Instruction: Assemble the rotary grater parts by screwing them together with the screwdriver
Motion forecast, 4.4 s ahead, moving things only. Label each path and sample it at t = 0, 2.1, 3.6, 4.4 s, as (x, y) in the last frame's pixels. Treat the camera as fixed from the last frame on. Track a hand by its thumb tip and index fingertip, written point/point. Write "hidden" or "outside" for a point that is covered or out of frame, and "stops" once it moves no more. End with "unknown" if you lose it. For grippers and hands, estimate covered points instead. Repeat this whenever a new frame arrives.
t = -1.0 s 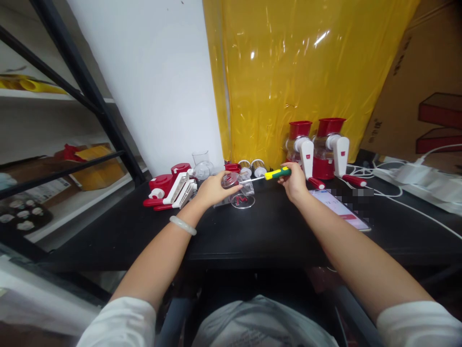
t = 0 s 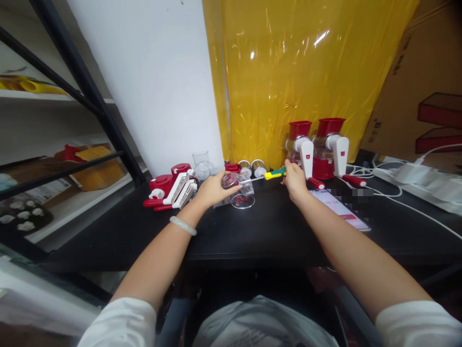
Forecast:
left hand: (241, 187)/(231, 175) (240, 187)/(230, 175) (241, 188)/(235, 185) (240, 187)/(237, 185)

